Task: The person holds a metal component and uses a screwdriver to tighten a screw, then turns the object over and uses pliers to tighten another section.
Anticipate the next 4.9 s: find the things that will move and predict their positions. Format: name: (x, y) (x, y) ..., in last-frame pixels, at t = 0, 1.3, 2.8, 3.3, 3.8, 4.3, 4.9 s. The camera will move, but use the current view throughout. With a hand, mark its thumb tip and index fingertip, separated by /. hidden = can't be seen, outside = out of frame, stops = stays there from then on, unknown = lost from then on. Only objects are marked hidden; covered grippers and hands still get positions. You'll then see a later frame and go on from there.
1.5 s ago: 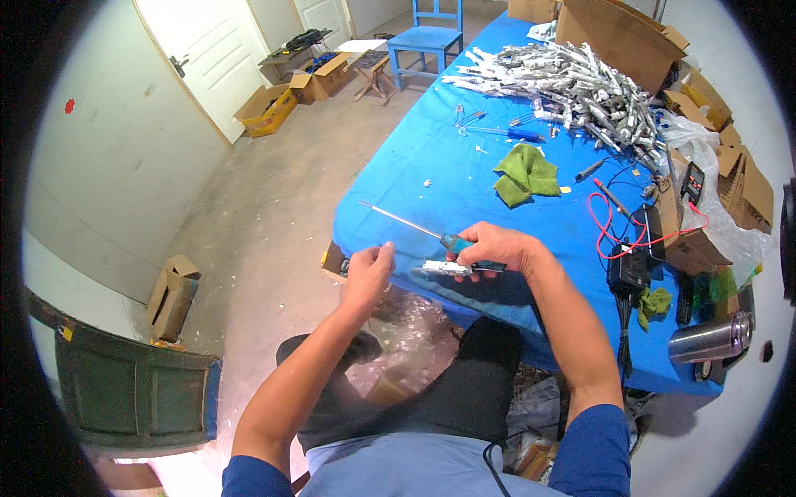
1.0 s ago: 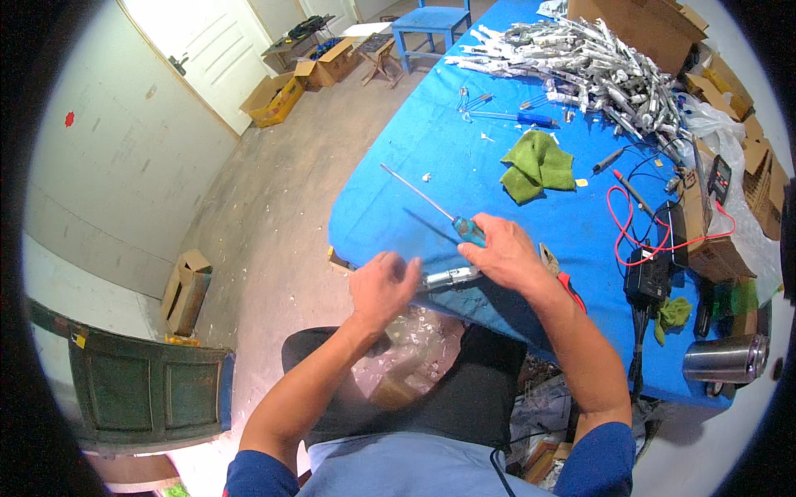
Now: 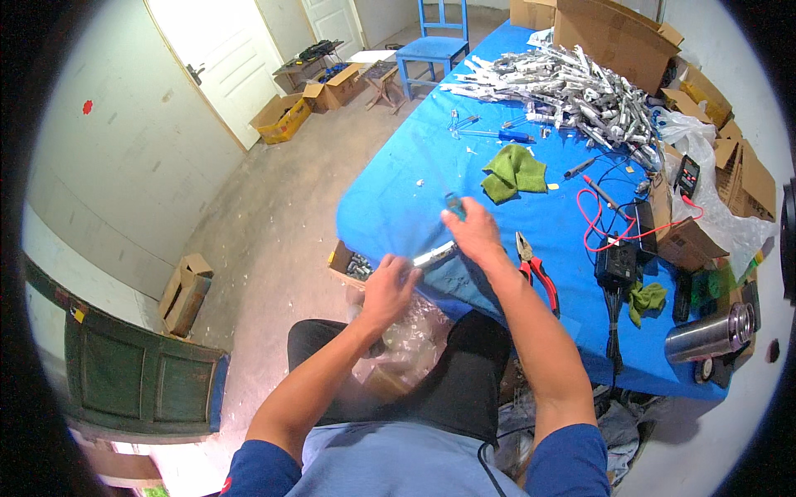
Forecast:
long screwdriver with teal handle: (449, 198) (489, 322) (488, 311) (493, 294) (487, 311) (494, 291) (499, 298)
right hand: (446, 213)/(456, 211) (498, 343)/(498, 320) (496, 325)/(491, 310) (507, 314)/(499, 294) (498, 319)/(492, 309) (509, 315)/(499, 290) (513, 319)/(505, 294)

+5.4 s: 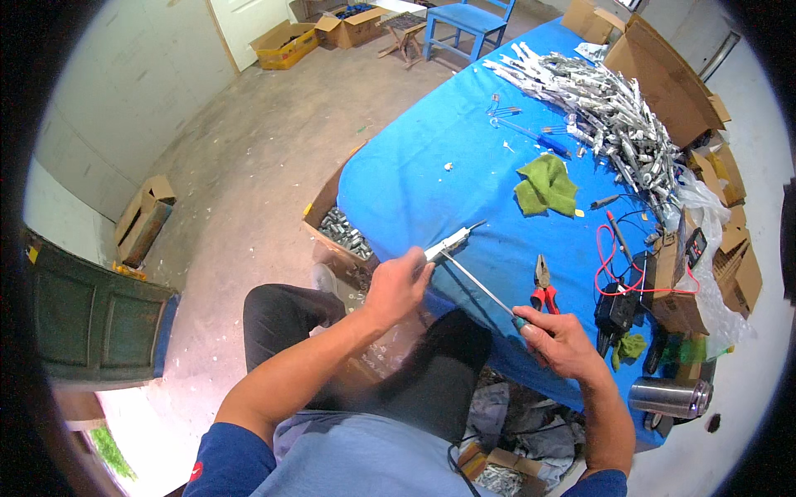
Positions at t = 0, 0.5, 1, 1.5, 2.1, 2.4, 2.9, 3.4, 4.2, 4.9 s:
long screwdriver with teal handle: (512, 314) (508, 310) (503, 318) (494, 329) (521, 338) (499, 332) (441, 311) (432, 324) (415, 337) (492, 339)
silver metal component: (446, 244) (446, 242) (448, 240) (448, 242) (437, 239) (429, 257) (407, 356) (409, 381) (391, 383) (421, 373)
left hand: (433, 267)/(419, 266) (432, 263)/(417, 263) (435, 262)/(420, 262) (432, 263)/(418, 263) (423, 265)/(411, 273) (409, 276)/(401, 290) (387, 366)/(401, 376) (392, 369)/(412, 386) (396, 385)/(403, 404) (390, 375)/(388, 392)
right hand: (523, 332)/(515, 313) (518, 335)/(515, 309) (512, 335)/(505, 315) (509, 339)/(495, 326) (514, 361)/(521, 334) (476, 351)/(488, 331) (420, 336)/(432, 316) (408, 349)/(426, 329) (399, 362)/(412, 344) (458, 346)/(479, 342)

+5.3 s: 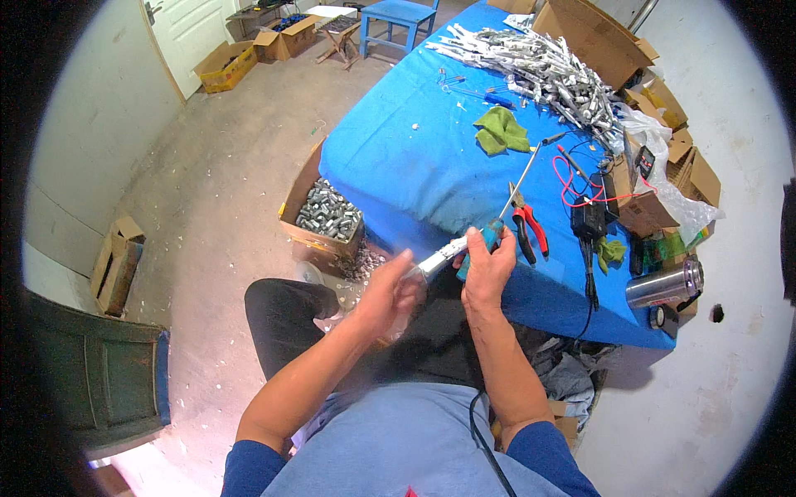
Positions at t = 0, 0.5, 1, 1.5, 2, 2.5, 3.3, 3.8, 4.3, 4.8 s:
long screwdriver with teal handle: (500, 219) (482, 177) (503, 242) (438, 200) (432, 194) (428, 180) (512, 264) (500, 264) stops
silver metal component: (440, 257) (433, 213) (431, 223) (427, 222) (425, 221) (420, 209) (429, 206) stops
left hand: (408, 253)/(413, 274) (406, 216)/(405, 237) (403, 210)/(399, 231) (404, 207)/(410, 226) (407, 213)/(403, 237) (406, 208)/(397, 232) (409, 214)/(404, 235) (417, 219)/(405, 240) stops
right hand: (472, 229)/(487, 226) (463, 191)/(476, 187) (509, 267)/(509, 242) (450, 228)/(456, 199) (445, 218)/(445, 194) (440, 204)/(439, 180) (527, 287)/(524, 267) (518, 287)/(513, 268) (522, 280)/(511, 267) (515, 280)/(510, 261)

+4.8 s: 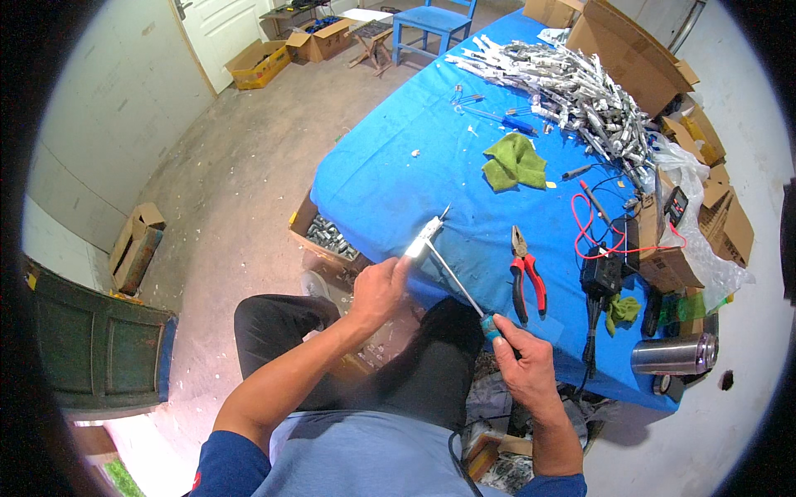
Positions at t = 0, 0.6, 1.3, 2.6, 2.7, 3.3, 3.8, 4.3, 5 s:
long screwdriver with teal handle: (483, 316) (490, 306) (489, 295) (483, 282) (482, 282) (486, 263) (499, 295) (493, 290) (483, 273)
silver metal component: (423, 239) (420, 234) (418, 232) (409, 227) (409, 227) (424, 237) (419, 236) stops
left hand: (407, 258)/(398, 275) (411, 259)/(400, 276) (412, 258)/(400, 277) (417, 254)/(405, 276) (416, 254)/(405, 276) (425, 268)/(412, 287) (419, 267)/(404, 286) (421, 269)/(404, 288) (427, 268)/(411, 289)
right hand: (499, 339)/(498, 317) (503, 328)/(501, 305) (506, 315)/(502, 295) (503, 306)/(496, 283) (501, 307)/(494, 283) (504, 288)/(499, 267) (521, 313)/(515, 292) (513, 311)/(509, 290) (506, 292)/(499, 278)

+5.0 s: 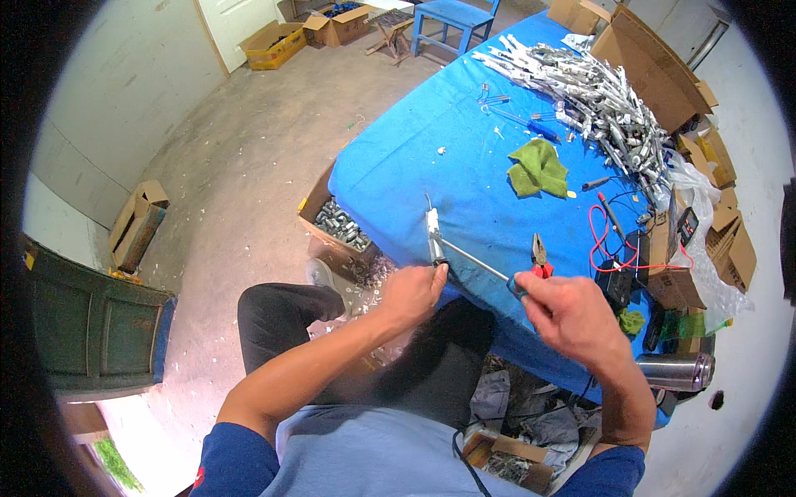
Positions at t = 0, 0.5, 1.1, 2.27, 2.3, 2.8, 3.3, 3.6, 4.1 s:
long screwdriver with teal handle: (509, 281) (515, 274) (524, 269) (513, 300) stops
left hand: (445, 268)/(426, 288) (444, 267)/(424, 286) (441, 269)/(421, 286) (422, 252)/(410, 272) stops
right hand: (530, 301)/(524, 287) (536, 295)/(533, 282) (550, 283)/(541, 266) (528, 320)/(525, 298) (529, 318)/(526, 296) (532, 309)/(527, 286) (525, 315)/(522, 293) (532, 314)/(528, 289) (528, 307)/(519, 293)

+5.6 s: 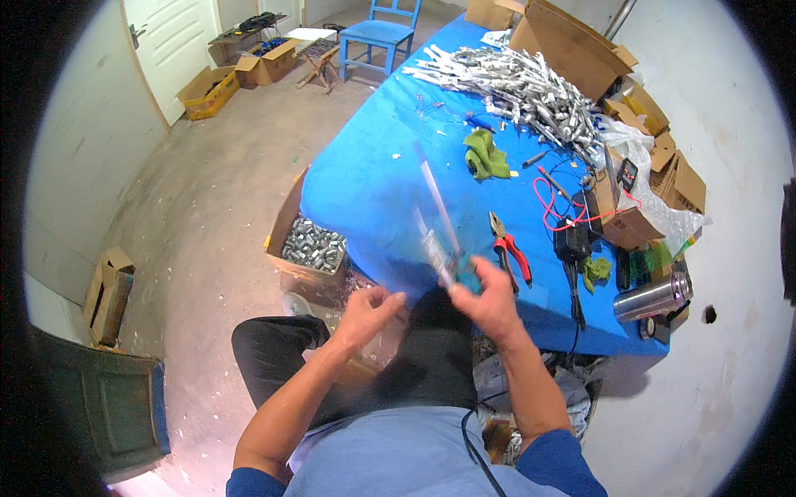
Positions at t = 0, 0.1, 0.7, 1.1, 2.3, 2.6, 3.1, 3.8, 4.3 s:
long screwdriver with teal handle: (455, 248) (439, 274) (434, 304) (434, 293) (486, 225) (498, 224) (461, 222) (385, 217) (422, 167)
silver metal component: (438, 258) (421, 281) (436, 329) (445, 323) (446, 297) (438, 291) (439, 284) (440, 240) (431, 234)
left hand: (402, 296)/(393, 313) (396, 292)/(388, 311) (415, 324)/(401, 332) (426, 334)/(412, 334) (443, 313)/(428, 315) (438, 306)/(423, 307) (456, 308)/(443, 318) (400, 269)/(398, 287) (404, 246)/(391, 263)
right hand: (448, 290)/(446, 270) (442, 305)/(438, 284) (466, 333)/(453, 321) (467, 319)/(450, 309) (484, 254)/(478, 248) (490, 249)/(490, 247) (451, 251)/(452, 242) (418, 232)/(415, 225) (431, 194)/(432, 187)

